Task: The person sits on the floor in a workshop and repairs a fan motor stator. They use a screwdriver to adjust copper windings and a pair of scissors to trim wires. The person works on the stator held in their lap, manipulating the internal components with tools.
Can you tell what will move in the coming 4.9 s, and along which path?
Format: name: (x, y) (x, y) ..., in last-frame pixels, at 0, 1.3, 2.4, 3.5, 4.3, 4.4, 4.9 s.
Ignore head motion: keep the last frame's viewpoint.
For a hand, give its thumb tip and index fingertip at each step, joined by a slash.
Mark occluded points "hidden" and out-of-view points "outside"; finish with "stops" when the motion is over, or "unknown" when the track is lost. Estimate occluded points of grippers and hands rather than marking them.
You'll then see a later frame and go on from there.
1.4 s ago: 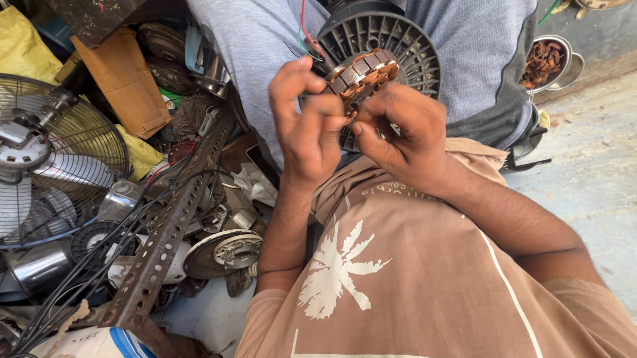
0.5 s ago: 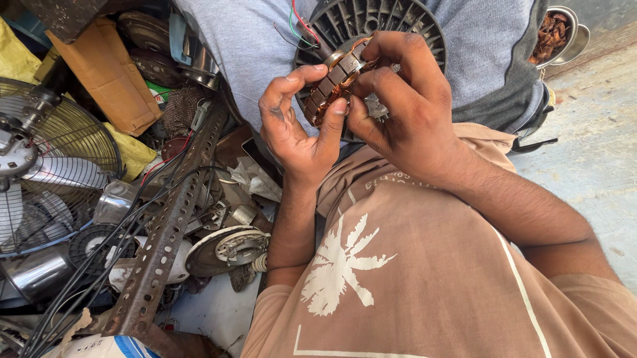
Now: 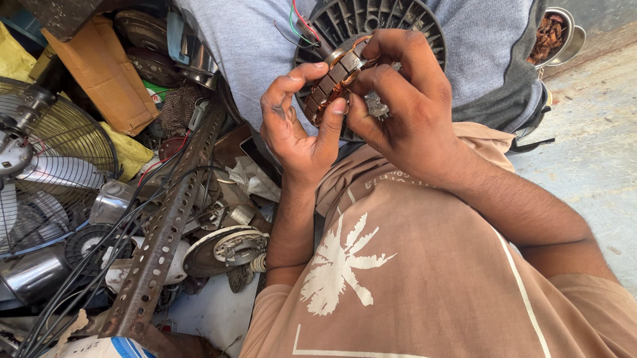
copper-wound fan motor stator: (336, 80) (358, 68) (346, 70) (347, 65) (337, 74) (338, 80) (347, 103)
left hand: (340, 101)/(300, 76) (337, 84)/(326, 77) (333, 45)/(318, 46) (339, 49)/(331, 36) (300, 23)/(297, 2) (282, 54)/(276, 29) (382, 131)/(292, 54)
right hand: (346, 98)/(363, 83) (355, 110)/(362, 98) (353, 85)/(362, 82) (352, 80)/(364, 80) (369, 47)/(382, 23) (376, 43)/(372, 13) (407, 57)/(383, 57)

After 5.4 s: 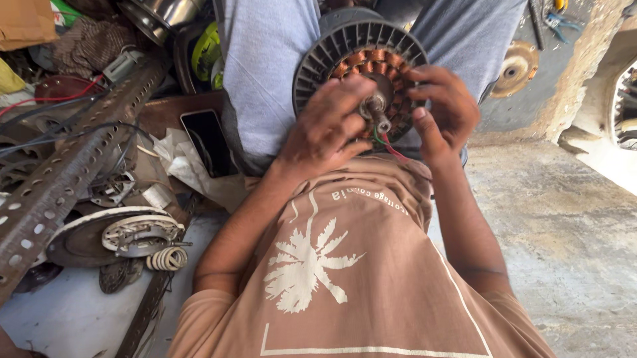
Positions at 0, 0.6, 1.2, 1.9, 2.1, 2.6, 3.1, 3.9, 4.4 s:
copper-wound fan motor stator: (374, 87) (374, 90) (376, 139) (362, 111) (357, 100) (358, 96) (360, 95) (358, 94) (365, 92)
left hand: (369, 147)/(360, 124) (370, 134)/(368, 125) (374, 80)/(380, 81) (336, 51)/(322, 13) (337, 108)/(311, 49) (354, 119)/(355, 111) (360, 123)/(358, 110) (348, 115)/(348, 105) (352, 106)/(353, 100)
right hand: (419, 110)/(415, 96) (397, 146)/(398, 140) (429, 145)/(404, 108) (424, 61)/(385, 70) (432, 56)/(390, 71) (385, 102)/(397, 94) (359, 103)/(372, 107) (362, 105)/(369, 100) (366, 104)/(377, 89)

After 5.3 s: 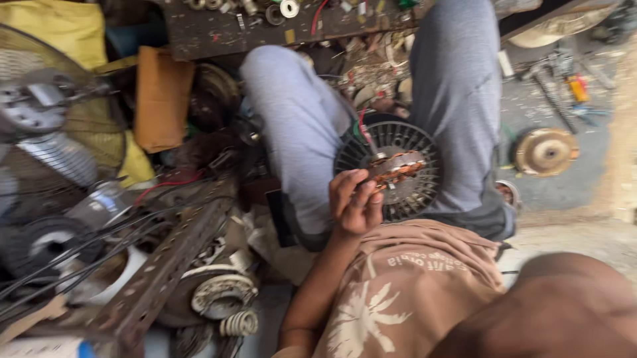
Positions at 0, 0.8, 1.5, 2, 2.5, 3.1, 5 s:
copper-wound fan motor stator: (394, 170) (407, 189) (384, 181) (384, 181) (384, 181) (384, 181) (353, 190)
left hand: (379, 194)/(370, 182) (379, 210)/(374, 194) (304, 172)/(310, 161) (280, 170)/(295, 157) (276, 162)/(290, 152) (296, 152)/(307, 145) (297, 140)/(299, 120)
right hand: (430, 184)/(445, 140) (509, 206)/(472, 188) (433, 274)/(434, 261) (458, 114)/(473, 87) outside outside outside

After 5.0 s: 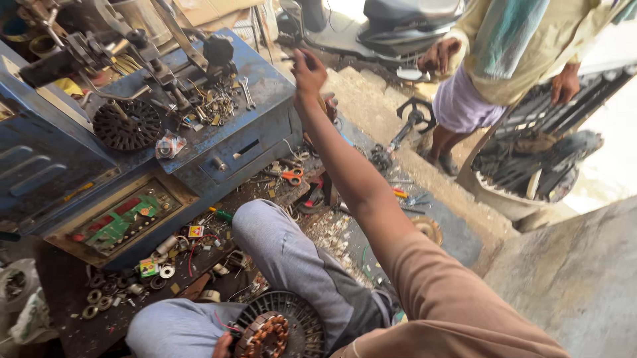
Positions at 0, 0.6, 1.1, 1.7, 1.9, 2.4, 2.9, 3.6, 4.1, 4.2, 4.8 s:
copper-wound fan motor stator: (263, 336) (272, 306) (273, 306) (276, 304) (275, 304) (276, 303) (274, 307) (278, 304) (272, 310) (273, 310) (278, 306)
blue-handled screwdriver: (302, 60) (380, 209) (341, 276) (314, 266) (307, 273) (301, 304) (318, 251) (307, 278) (327, 258) (305, 274) (294, 272)
left hand: (214, 336)/(211, 319) (289, 308)/(265, 306) (289, 306)/(268, 300) (291, 305)/(271, 301) (289, 304)/(271, 300) (289, 307)/(271, 300) (288, 308)/(267, 306) (291, 307)/(267, 304) (280, 320)/(262, 316) (280, 322)/(262, 316) (280, 321)/(266, 311)
right hand: (296, 41)/(297, 38) (370, 208)/(377, 184) (327, 273)/(326, 269) (298, 281)/(304, 269) (289, 288)/(297, 277) (285, 303)/(285, 295) (306, 265)/(310, 257) (289, 291)/(296, 280) (315, 263)/(312, 247) (318, 283)/(310, 264) (239, 191)/(232, 183)

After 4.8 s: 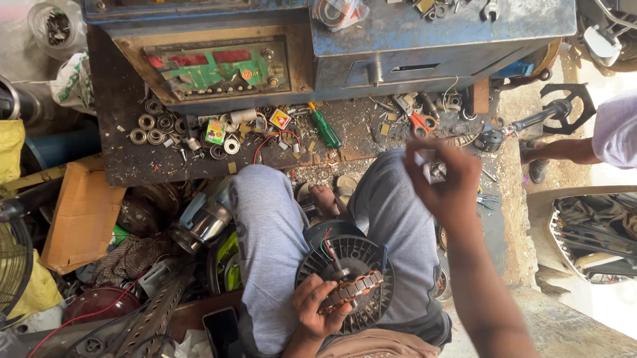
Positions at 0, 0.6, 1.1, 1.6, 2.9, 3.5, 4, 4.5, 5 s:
copper-wound fan motor stator: (352, 289) (334, 285) stops
left hand: (348, 306)/(333, 280) (211, 271)/(236, 242) (360, 160)/(366, 150) (369, 165)/(378, 158) (161, 137)/(156, 139) unknown
right hand: (409, 157)/(413, 145) (319, 156)/(313, 145) (295, 142)/(287, 137) (295, 140)/(282, 134) (285, 132)/(284, 124) unknown

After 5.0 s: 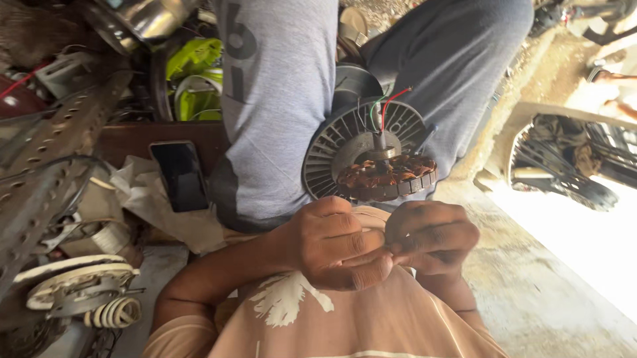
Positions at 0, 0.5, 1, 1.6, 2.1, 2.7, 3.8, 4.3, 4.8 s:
copper-wound fan motor stator: (386, 175) (386, 175) (385, 175) (391, 174) (394, 173) (387, 174) (392, 186) (405, 189) (399, 188)
left hand: (382, 254)/(387, 264) (381, 234)/(385, 231) (381, 213)/(387, 207) (382, 215)/(388, 206) (385, 214)/(389, 203) (383, 209)/(390, 200) (383, 204)/(385, 197) (389, 213)/(393, 207) (381, 237)/(381, 230)
right hand: (390, 260)/(395, 244) (404, 218)/(416, 225) (409, 199)/(415, 204) (414, 196)/(415, 204) (406, 192)/(411, 199) (402, 191)/(403, 197) (394, 202)/(403, 205) (404, 202)/(410, 209) (396, 239)/(413, 232)

